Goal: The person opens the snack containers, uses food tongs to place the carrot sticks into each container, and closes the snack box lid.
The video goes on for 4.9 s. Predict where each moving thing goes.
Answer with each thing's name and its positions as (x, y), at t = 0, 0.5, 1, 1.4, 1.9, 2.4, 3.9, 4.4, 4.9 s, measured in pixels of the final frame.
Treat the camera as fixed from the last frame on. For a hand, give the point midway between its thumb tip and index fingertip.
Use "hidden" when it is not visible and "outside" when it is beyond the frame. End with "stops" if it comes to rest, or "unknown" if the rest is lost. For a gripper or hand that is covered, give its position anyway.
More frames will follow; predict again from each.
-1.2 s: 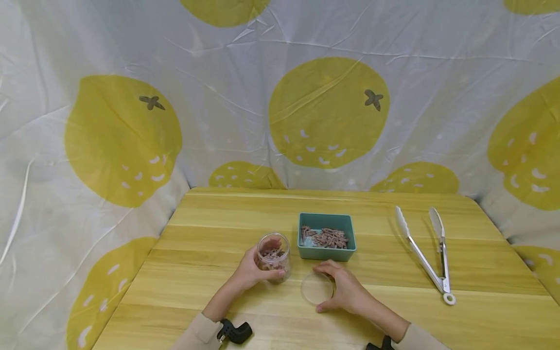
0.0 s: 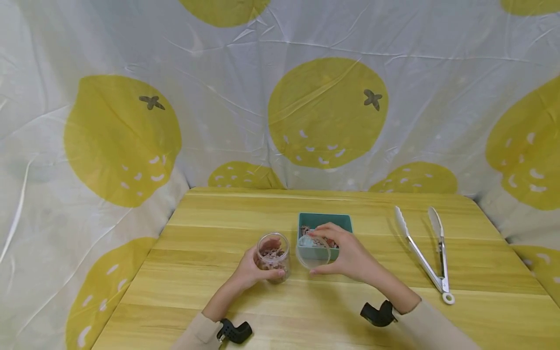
clear round plastic lid: (313, 251) (290, 240) (275, 243) (274, 245) stops
right hand: (302, 254) (282, 243) (268, 245) (264, 246) (263, 247) stops

